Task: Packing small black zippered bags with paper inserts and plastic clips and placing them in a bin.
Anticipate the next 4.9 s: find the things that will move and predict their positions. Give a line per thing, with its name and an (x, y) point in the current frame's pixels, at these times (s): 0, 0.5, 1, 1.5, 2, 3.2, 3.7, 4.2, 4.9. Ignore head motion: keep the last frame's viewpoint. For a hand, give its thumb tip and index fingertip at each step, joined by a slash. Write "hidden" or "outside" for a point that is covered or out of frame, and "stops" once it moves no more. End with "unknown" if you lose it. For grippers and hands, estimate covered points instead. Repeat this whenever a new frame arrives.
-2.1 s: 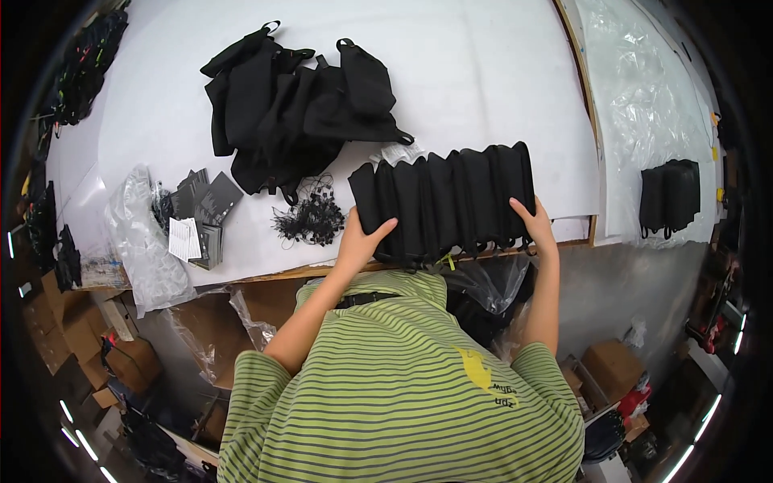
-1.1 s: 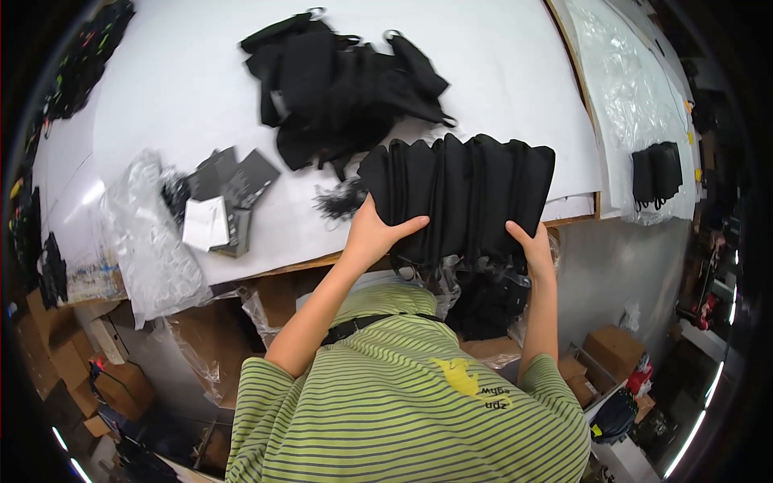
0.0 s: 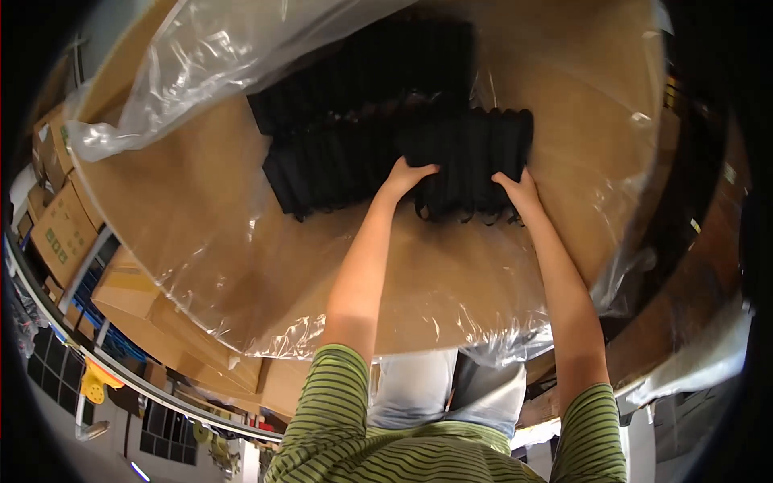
stacked row of black pouches: (466, 161) (428, 146) (436, 144) (482, 169) hidden hidden hidden hidden hidden
loose bundle of black pouches: hidden hidden hidden hidden hidden hidden hidden (447, 382) (464, 358)
round orange wooden stool: hidden hidden hidden hidden (437, 373) (337, 335) (361, 415) stops
left hand: (439, 166)/(426, 155) (410, 155)/(363, 141) (453, 190)/(462, 160) (439, 253)/(444, 214) (539, 371)/(549, 346) (489, 407)/(487, 399) (506, 362)/(506, 354) (463, 386)/(482, 379) (468, 362)/(473, 351)
right hand: (489, 177)/(502, 159) (464, 150)/(476, 136) (470, 166)/(493, 151) (491, 267)/(492, 241) (437, 382)/(429, 376) (299, 342)/(282, 329) (461, 387)/(464, 383) (414, 358)/(414, 344) (445, 343)/(452, 332)

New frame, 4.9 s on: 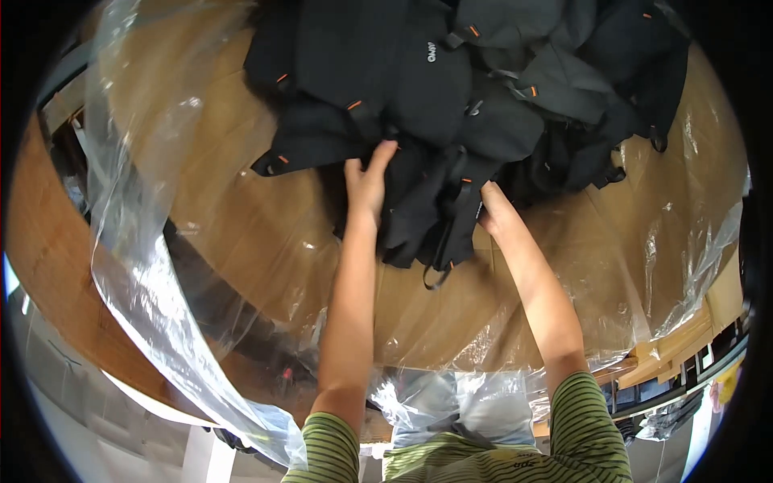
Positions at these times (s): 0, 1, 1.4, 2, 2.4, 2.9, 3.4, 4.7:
loose bundle of black pouches: (429, 187) (563, 320) outside (262, 406) (264, 406) (273, 406) stops
left hand: (391, 136)/(379, 131) (602, 478)/(603, 465) unknown
right hand: (472, 161)/(455, 167) (645, 290)/(604, 254) outside (250, 415)/(257, 395) (247, 429)/(245, 397) (276, 445)/(252, 438) (272, 394)/(248, 392) (277, 394)/(257, 391)

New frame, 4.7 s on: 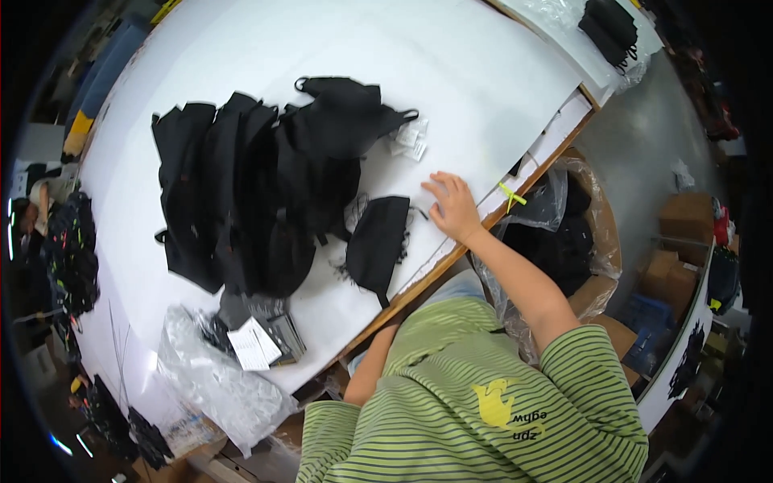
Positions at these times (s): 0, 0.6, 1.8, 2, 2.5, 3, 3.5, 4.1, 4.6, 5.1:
thick stack of printed tag cards: (271, 341) (271, 341) (271, 341) (268, 323) (279, 319) (279, 325) (277, 330) (277, 349) stops
few white printed tag cards: (254, 344) (254, 344) (254, 344) (250, 328) (269, 315) (271, 316) (270, 320) (269, 334) (270, 330) (269, 337)
tan rubber band: hidden hidden (277, 349) (280, 345) (277, 341) (285, 339) (265, 356) (270, 365) stops
left hand: (411, 297)/(409, 290) (386, 301)/(383, 293) (280, 337)/(278, 345) (281, 337)/(281, 345) (285, 340)/(289, 343) (288, 345)/(291, 345) (262, 362)/(272, 359) (274, 356)/(274, 359) (270, 349)/(272, 355) (268, 348)/(266, 351)
right hand: (436, 206)/(426, 187) (411, 220)/(409, 216) (257, 332)/(242, 309) (252, 328)/(248, 297) (275, 313)/(271, 289) (274, 314)/(273, 290) (275, 318)/(274, 292) (293, 317)/(279, 305) (357, 256)/(356, 249) (295, 325)/(300, 303)

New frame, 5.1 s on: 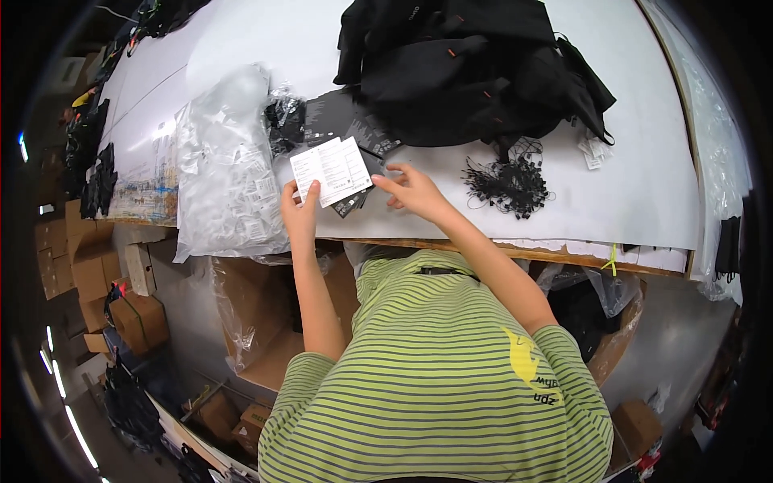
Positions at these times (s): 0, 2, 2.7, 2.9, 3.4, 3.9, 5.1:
thick stack of printed tag cards: (345, 187) (362, 176) (400, 157) (402, 159) (340, 167) (337, 179) (323, 170)
few white printed tag cards: (329, 171) (455, 188) stops
left hand: (315, 181)/(305, 184) (349, 170)/(334, 163) (369, 198)/(377, 190) (365, 216)/(371, 219) (359, 291)/(358, 296) (364, 286)/(359, 281) (326, 195)/(294, 160)
right hand: (375, 182)/(388, 171) (372, 189)/(381, 182) (409, 151)/(401, 153) (420, 149)/(407, 151) (359, 183)/(349, 154) (349, 209)/(329, 187) (340, 187)/(343, 145)

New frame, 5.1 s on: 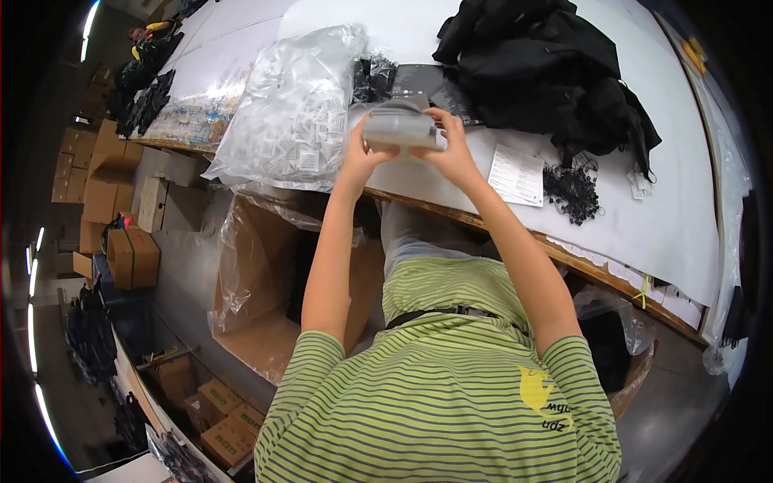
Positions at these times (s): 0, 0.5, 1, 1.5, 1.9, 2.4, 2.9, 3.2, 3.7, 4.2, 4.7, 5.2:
few white printed tag cards: (518, 175) (518, 175) (518, 175) (518, 175) (514, 179) (509, 179) (507, 178) (502, 170) (409, 128) stops
left hand: (395, 152)/(371, 114) (393, 162)/(377, 116) (382, 152)/(378, 148) (387, 123)/(389, 126) (390, 129)/(369, 117) (484, 190)/(467, 177) (488, 183)/(486, 171) (474, 170)/(471, 157) (392, 127)/(370, 115) (296, 84)/(300, 81) (307, 99)/(302, 99) (281, 88)/(268, 96)
right hand: (411, 148)/(427, 110) (405, 138)/(406, 82) (407, 116)/(424, 108) (436, 179)/(448, 158) (534, 202)/(545, 208) (531, 203)/(537, 208) (536, 205)/(535, 205) (538, 200)/(534, 203) (523, 215)/(514, 210) (547, 251)/(540, 247) (550, 202)/(546, 197) (543, 165)/(551, 162)

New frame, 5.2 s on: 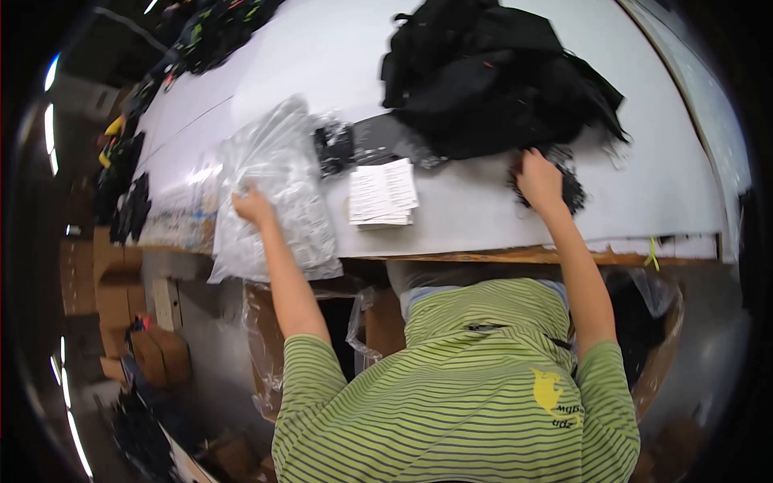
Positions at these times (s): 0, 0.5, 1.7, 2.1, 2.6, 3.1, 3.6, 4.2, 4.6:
handful of small white sachets: hidden (219, 173) (512, 184) stops
black string tag fastener: hidden (533, 156) (564, 175) (590, 136) (541, 220) (529, 223) (525, 240) (549, 228) (550, 231)
single black-and-white hang tag: hidden hidden hidden (371, 189) (394, 204) (502, 237) (511, 269) (537, 258) (551, 254)
left hand: (251, 175)/(242, 186) (219, 168)/(213, 178) (478, 194)/(459, 163) (364, 202)/(333, 190) (387, 200)/(378, 180) (512, 237)/(507, 230) (501, 240)/(511, 244) (534, 186)/(532, 183) (487, 86)/(487, 77)
right hand: (520, 171)/(527, 165) (534, 163)/(540, 164) (569, 175)/(569, 176) (597, 139)/(597, 141) (543, 215)/(546, 214) (531, 234)/(536, 228) (528, 245)/(532, 238) (552, 232)/(547, 239) (556, 231)/(551, 235)

